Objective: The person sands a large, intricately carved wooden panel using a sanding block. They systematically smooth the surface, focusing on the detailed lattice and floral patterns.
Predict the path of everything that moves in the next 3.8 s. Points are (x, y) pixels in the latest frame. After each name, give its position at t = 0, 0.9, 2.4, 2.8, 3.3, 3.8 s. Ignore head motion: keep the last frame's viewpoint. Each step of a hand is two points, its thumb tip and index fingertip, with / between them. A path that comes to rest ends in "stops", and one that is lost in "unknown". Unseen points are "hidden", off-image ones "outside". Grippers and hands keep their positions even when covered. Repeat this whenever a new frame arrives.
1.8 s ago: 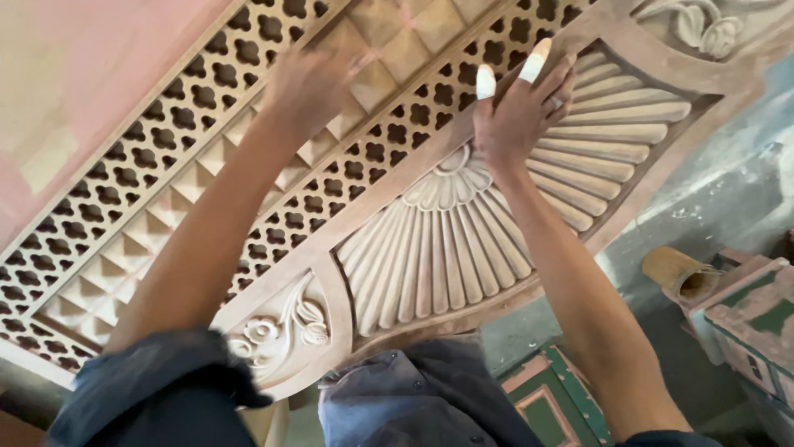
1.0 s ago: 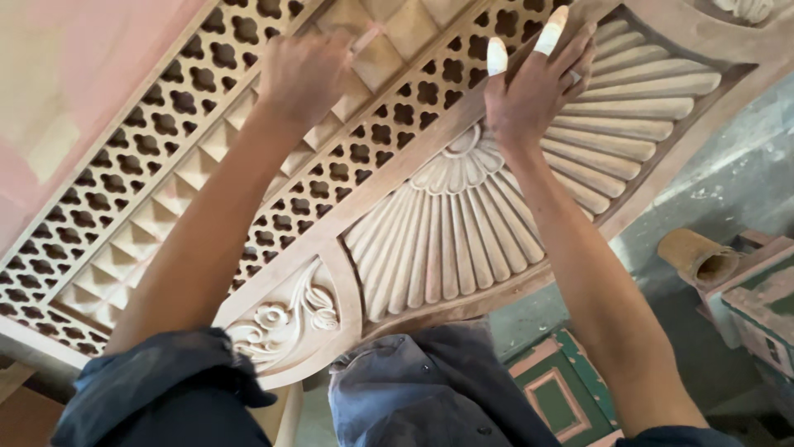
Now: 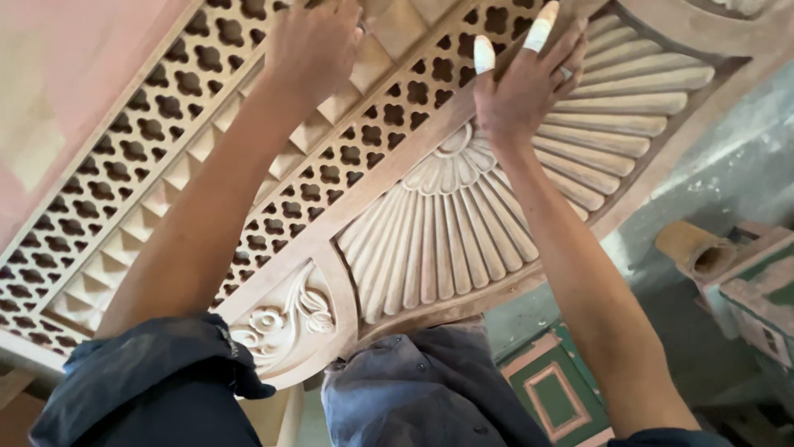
left hand: (355, 41)/(348, 26) (366, 23)/(361, 11) outside outside outside outside
right hand: (491, 67)/(553, 20) (487, 63)/(556, 15) (487, 69)/(555, 12) (486, 68)/(551, 10) (477, 53)/(552, 8) (486, 56)/(558, 12)

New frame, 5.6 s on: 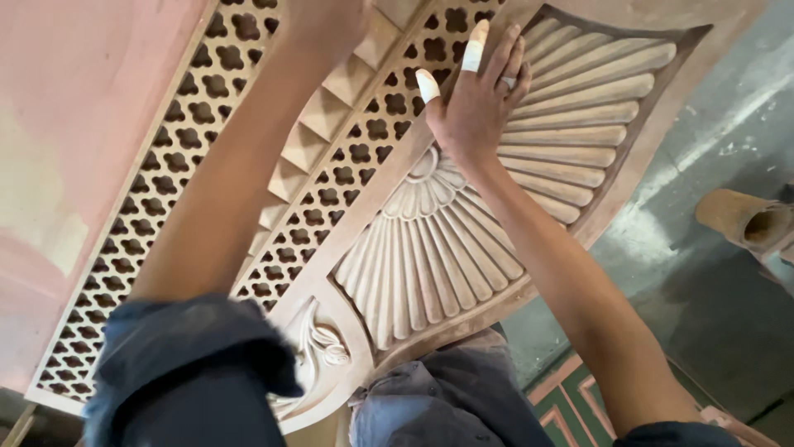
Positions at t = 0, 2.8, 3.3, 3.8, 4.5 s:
right hand: (427, 81)/(487, 27) (427, 87)/(483, 28) (428, 86)/(486, 24) (428, 86)/(488, 23) outside

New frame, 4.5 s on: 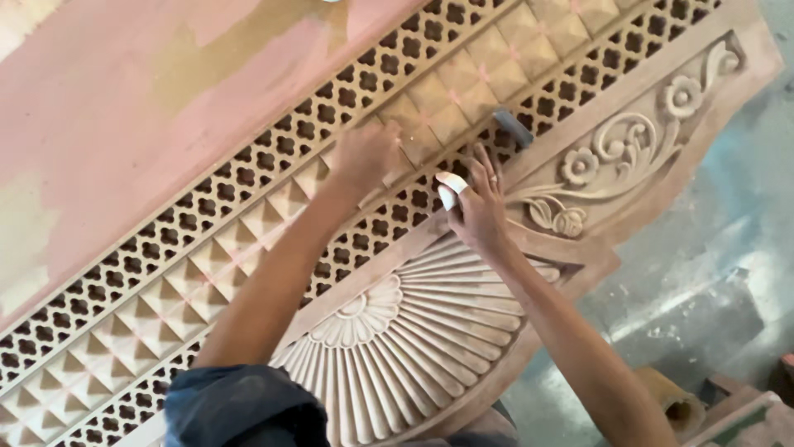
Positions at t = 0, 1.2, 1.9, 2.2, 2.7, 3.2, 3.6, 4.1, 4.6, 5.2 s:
left hand: (394, 144)/(392, 140) (397, 139)/(399, 142) (396, 146)/(391, 144) (395, 144)/(395, 141) (390, 147)/(387, 144) (400, 133)/(400, 139) (420, 121)/(424, 117) (423, 121)/(420, 122) (424, 118)/(426, 114) unknown
right hand: (436, 197)/(440, 173) (446, 176)/(479, 138) (445, 177)/(479, 139) (445, 178)/(480, 138) (445, 178)/(479, 138) (440, 175)/(480, 141) (440, 182)/(479, 142) (440, 177)/(480, 140) (439, 184)/(478, 140) (437, 191)/(474, 144)

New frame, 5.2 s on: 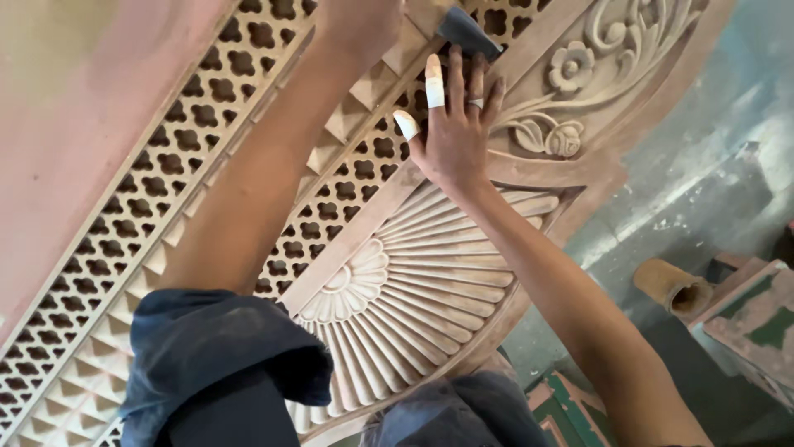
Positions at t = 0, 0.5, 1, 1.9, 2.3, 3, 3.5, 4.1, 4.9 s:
folded grey sandpaper: hidden (277, 211) outside outside outside outside outside outside outside
right hand: (404, 129)/(437, 61) (405, 115)/(438, 59) (405, 134)/(439, 66) outside outside outside outside outside outside

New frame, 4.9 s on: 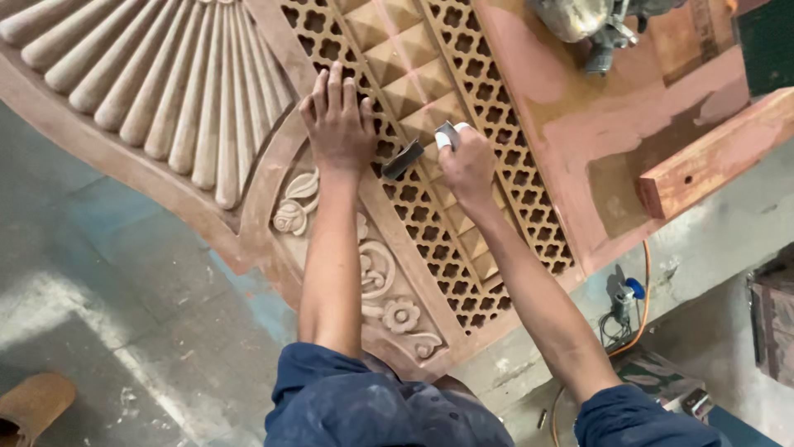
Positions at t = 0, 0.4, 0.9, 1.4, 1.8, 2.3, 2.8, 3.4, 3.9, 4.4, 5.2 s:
folded grey sandpaper: (448, 133) (439, 121) (433, 111) (434, 106) (434, 106) (419, 77) (431, 104) (436, 111) (430, 100) (422, 85) (454, 146)
right hand: (445, 133)/(453, 140) (439, 120)/(446, 129) (434, 112)/(439, 122) (425, 99)/(429, 111) (429, 104)/(432, 117) (417, 76)/(426, 93) (428, 100)/(436, 117) (430, 105)/(437, 115) (431, 100)/(436, 117) (421, 86)/(425, 94) (450, 143)/(456, 156)

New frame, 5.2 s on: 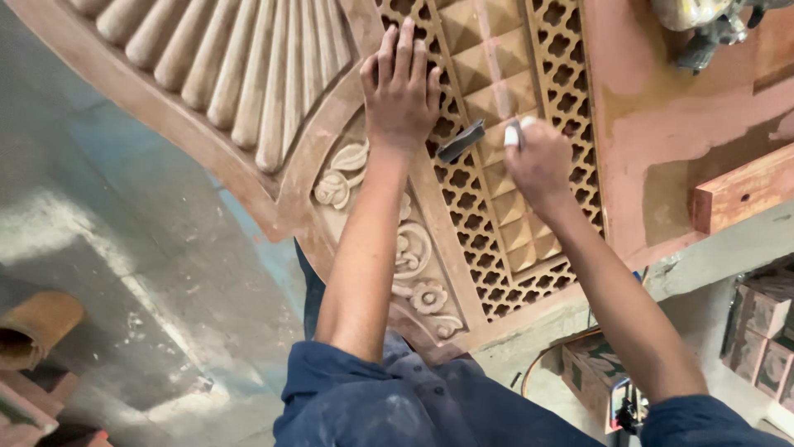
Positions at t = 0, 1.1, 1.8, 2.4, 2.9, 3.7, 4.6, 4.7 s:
folded grey sandpaper: (517, 132) (516, 118) (519, 127) (510, 107) (522, 146) (531, 169) (528, 174) (535, 191)
left hand: (433, 69)/(417, 44) (434, 67)/(417, 40) (437, 69)/(418, 39) (480, 177)/(464, 141) stops
right hand: (514, 128)/(517, 143) (507, 106)/(515, 131) (515, 122)/(512, 129) (513, 115)/(518, 128) (521, 148)/(520, 157) (517, 150)/(521, 166) (529, 184)/(533, 193) (526, 186)/(530, 193)

